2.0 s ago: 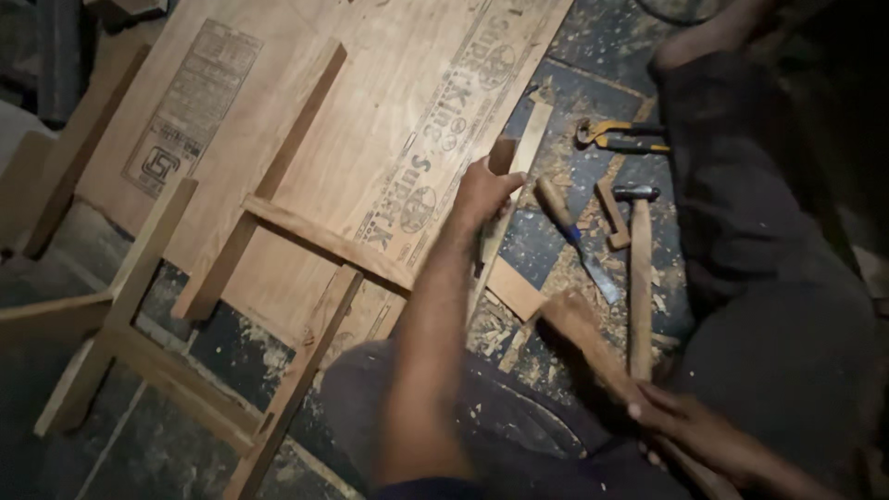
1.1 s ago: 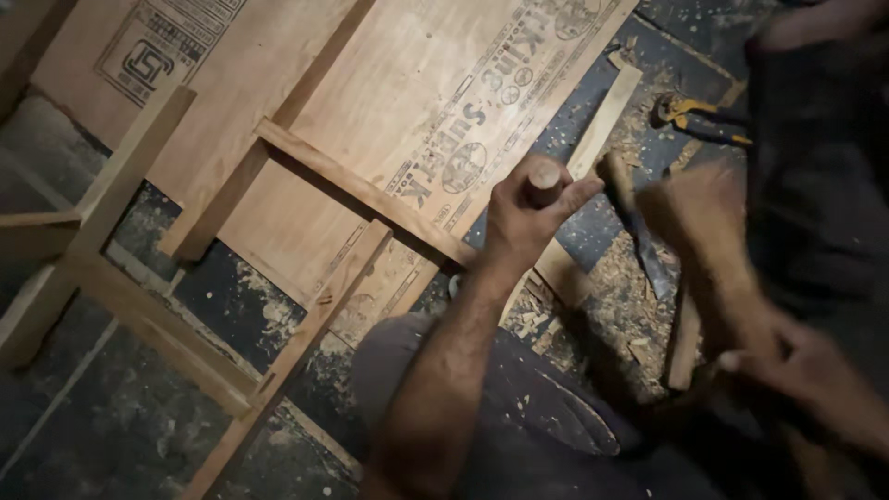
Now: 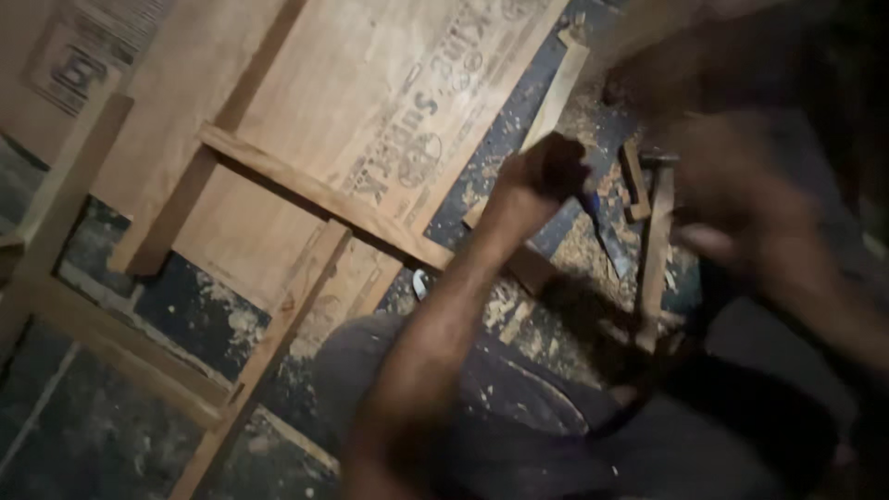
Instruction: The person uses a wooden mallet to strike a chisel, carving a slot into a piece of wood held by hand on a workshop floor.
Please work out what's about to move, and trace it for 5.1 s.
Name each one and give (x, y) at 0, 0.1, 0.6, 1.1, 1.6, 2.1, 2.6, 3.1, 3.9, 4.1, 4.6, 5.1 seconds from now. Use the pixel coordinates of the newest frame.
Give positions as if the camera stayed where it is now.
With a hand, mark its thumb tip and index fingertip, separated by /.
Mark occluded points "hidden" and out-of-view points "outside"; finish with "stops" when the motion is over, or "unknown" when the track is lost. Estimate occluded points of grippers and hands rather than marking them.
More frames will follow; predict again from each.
wooden mallet: (702, 125) (626, 136) (692, 112) (735, 91) (708, 147) (634, 133) (671, 140) (612, 127) (644, 89) (668, 111) (747, 141) (669, 90)
wooden-handled chisel with green shank: (547, 187) (541, 171) (538, 162) (548, 162) (526, 149) (542, 170) (511, 147) (522, 168) (532, 161) (544, 155) (526, 149) (535, 163)
left hand: (582, 182)/(575, 163) (582, 150)/(572, 132) (575, 146)/(559, 129) (582, 158)/(564, 144) (568, 120)/(555, 129) (578, 157)/(564, 150) (549, 152)/(540, 150) (553, 149)/(544, 143) (561, 145)/(547, 142) (573, 152)/(566, 145) (566, 123)/(553, 121) (566, 154)/(556, 137)
right hand: (697, 236)/(729, 153) (664, 221)/(670, 131) (693, 182)/(718, 151) (671, 168)/(687, 154) (705, 206)/(719, 150) (689, 225)/(692, 165) (707, 239)/(717, 162) (668, 212)/(664, 125) (672, 172)/(675, 113) (658, 177)/(652, 145) (737, 220)/(749, 178) (726, 125)/(703, 134)

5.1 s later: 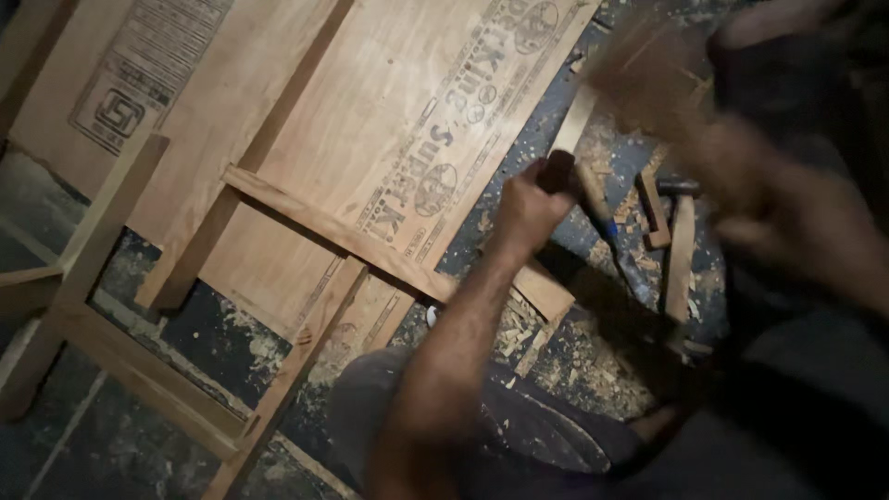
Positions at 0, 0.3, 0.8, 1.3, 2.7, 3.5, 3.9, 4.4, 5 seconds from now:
wooden mallet: (681, 125) (622, 165) (667, 180) (663, 372) (873, 355) (537, 263) (652, 331) (654, 253) (656, 150)
wooden-handled chisel with green shank: (545, 194) (544, 196) (535, 201) (438, 248) (502, 289) (500, 294) (499, 297) (587, 190) (577, 186)
left hand: (575, 187)/(566, 168) (583, 186)/(574, 166) (582, 198)/(582, 197) (542, 233)/(523, 233) (542, 266)/(524, 274) (515, 258)/(505, 247) (548, 291)/(533, 267) (635, 176)/(623, 158) (612, 174)/(610, 169)
right hand: (740, 163)/(717, 168) (667, 249)/(670, 184) (692, 261)/(692, 196) (665, 413)/(651, 376) (724, 374)/(746, 269) (607, 341)/(599, 258) (660, 395)/(646, 337) (759, 289)/(774, 234) (697, 262)/(704, 211)

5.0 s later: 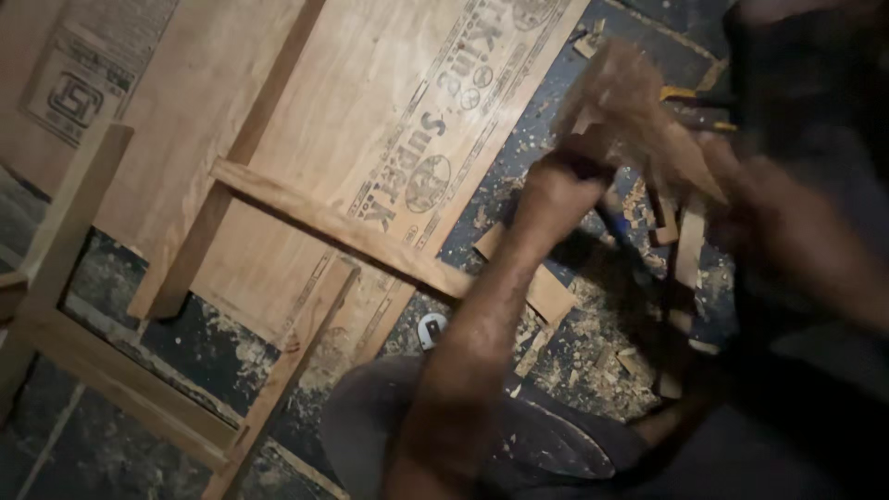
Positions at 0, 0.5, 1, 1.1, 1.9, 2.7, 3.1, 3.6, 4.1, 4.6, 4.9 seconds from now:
wooden mallet: (660, 139) (668, 140) (867, 138) (659, 146) outside (695, 149) (836, 188) outside outside (641, 284) (881, 268)
wooden-handled chisel with green shank: (576, 178) (580, 185) (590, 172) (582, 183) (585, 187) (559, 193) (469, 287) (469, 299) (462, 287) (471, 342) (526, 257)
left hand: (615, 167)/(611, 159) (619, 187)/(611, 173) (629, 170)/(616, 153) (624, 181)/(620, 164) (630, 181)/(616, 156) (596, 191)/(590, 194) (524, 260)/(508, 270) (508, 284)/(488, 290) (502, 280)/(484, 283) (511, 347)/(504, 319) (571, 255)/(569, 235)
right hand: (696, 258)/(705, 205) (743, 191)/(759, 133) (696, 235)/(699, 191) (730, 219)/(732, 169) (740, 213)/(743, 198) (721, 252)/(743, 179) (781, 291)/(818, 230) (704, 357)/(737, 291) (635, 335)/(642, 299) (652, 363)/(658, 321) (790, 336)/(858, 234)

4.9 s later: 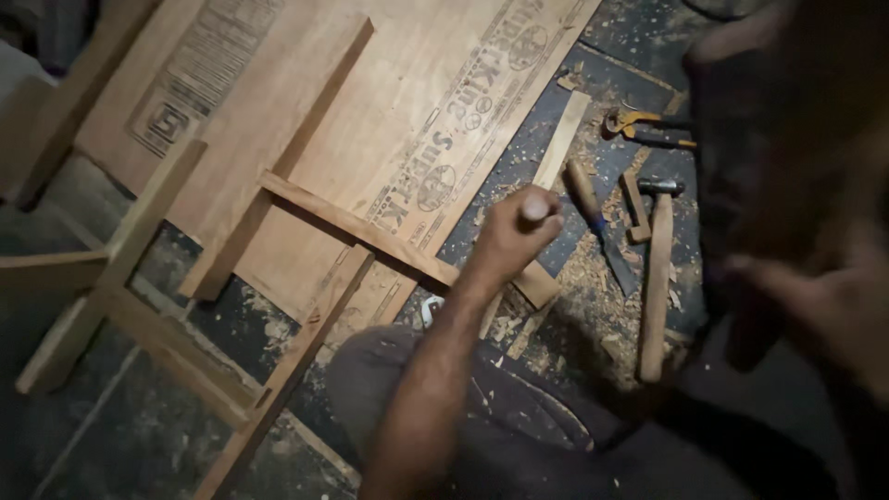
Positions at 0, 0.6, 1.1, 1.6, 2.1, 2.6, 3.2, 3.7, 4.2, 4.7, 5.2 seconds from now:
wooden mallet: (799, 208) (643, 166) (706, 231) (804, 230) (709, 108) (670, 160) (801, 165) (612, 152) (822, 153) (813, 118) (637, 138)
wooden-handled chisel with green shank: (525, 226) (571, 187) (551, 150) (535, 187) (544, 186) (547, 175) (555, 186) (547, 187) (560, 174) (544, 188) (531, 168)
left hand: (561, 222)/(559, 208) (603, 182)/(585, 162) (590, 140)/(576, 159) (571, 166)/(558, 173) (578, 178)/(568, 168) (569, 170)/(564, 163) (586, 173)/(580, 165) (580, 169)/(570, 163) (593, 162)/(585, 158) (576, 161)/(569, 158) (565, 155)/(555, 143)
right hand: (740, 274)/(779, 186) (681, 241)/(686, 196) (728, 308)/(734, 243) (725, 266)/(745, 199) (697, 235)/(704, 170) (695, 242)/(704, 193) (667, 240)/(671, 215) (665, 190)/(660, 192) (738, 226)/(757, 185) (723, 206)/(734, 157) (657, 215)/(665, 143)

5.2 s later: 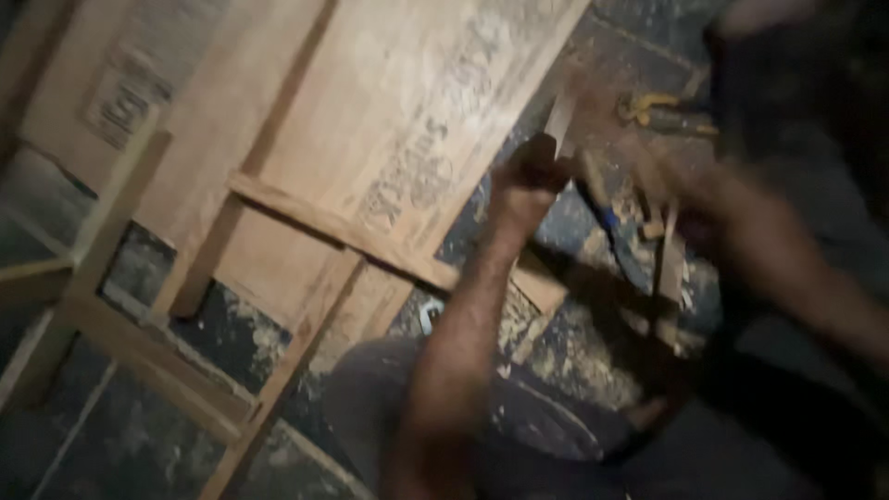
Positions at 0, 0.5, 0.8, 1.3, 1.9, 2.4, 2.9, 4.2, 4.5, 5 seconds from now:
wooden mallet: (646, 146) (636, 126) (764, 111) (759, 119) (628, 133) (687, 123) (713, 109) (770, 105) (764, 89) (737, 128)
wooden-handled chisel with green shank: (531, 175) (529, 166) (539, 175) (533, 194) (536, 192) (526, 194) (531, 182) (536, 192) (527, 195) (521, 175)
left hand: (566, 161)/(555, 147) (559, 169)/(546, 164) (566, 171)/(557, 165) (569, 174)/(556, 160) (569, 178)/(558, 158) (560, 197)/(552, 191) (566, 176)/(554, 159) (568, 176)/(555, 164) (558, 179)/(548, 171) (551, 169)/(538, 174)
right hand: (667, 229)/(677, 152) (684, 213)/(693, 174) (702, 212)/(717, 185) (710, 200)/(748, 159) (693, 189)/(702, 135) (728, 217)/(722, 129) (692, 193)/(720, 137) (653, 205)/(647, 174) (703, 154)/(721, 130) (734, 218)/(763, 174)

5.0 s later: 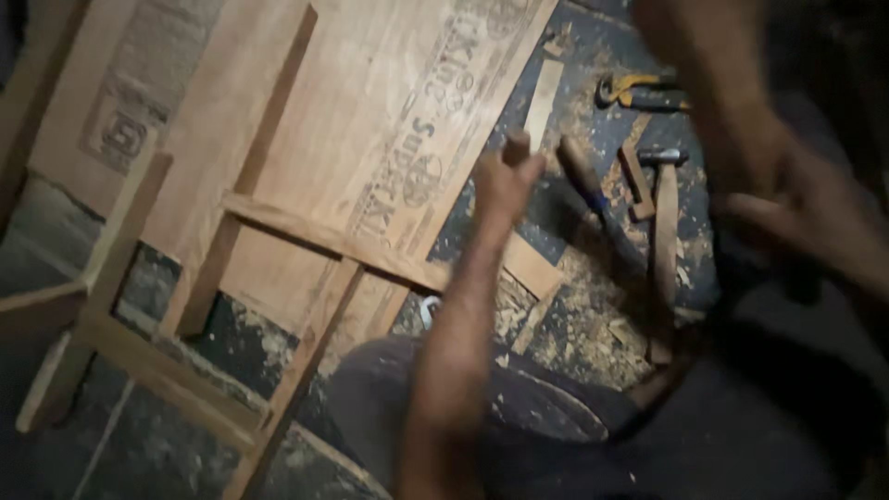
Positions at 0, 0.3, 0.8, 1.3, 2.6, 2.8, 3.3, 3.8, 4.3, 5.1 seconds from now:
wooden mallet: (733, 111) (844, 98) (645, 258) (641, 335) (698, 131) (800, 190) (642, 318) (644, 338) stops
wooden-handled chisel with green shank: (511, 171) (512, 174) (502, 170) (441, 285) (457, 277) (463, 272) (471, 275) (477, 316) (537, 218) (475, 321)
left hand: (541, 164)/(529, 169) (540, 156)/(528, 161) (537, 155)/(527, 160) (478, 257)/(464, 265) (490, 263)/(476, 269) (494, 258)/(479, 261) (496, 288)/(485, 283) (516, 313)/(502, 286) (568, 231)/(562, 213) (509, 330)/(502, 299)
right hand: (734, 205)/(763, 158) (661, 192)/(665, 141) (656, 319)/(643, 262) (640, 373)/(634, 330) (647, 297)/(622, 242) (639, 294)/(628, 231) (656, 375)/(651, 326) (644, 380)/(637, 327) (649, 372)/(643, 325) (640, 372)/(637, 318)

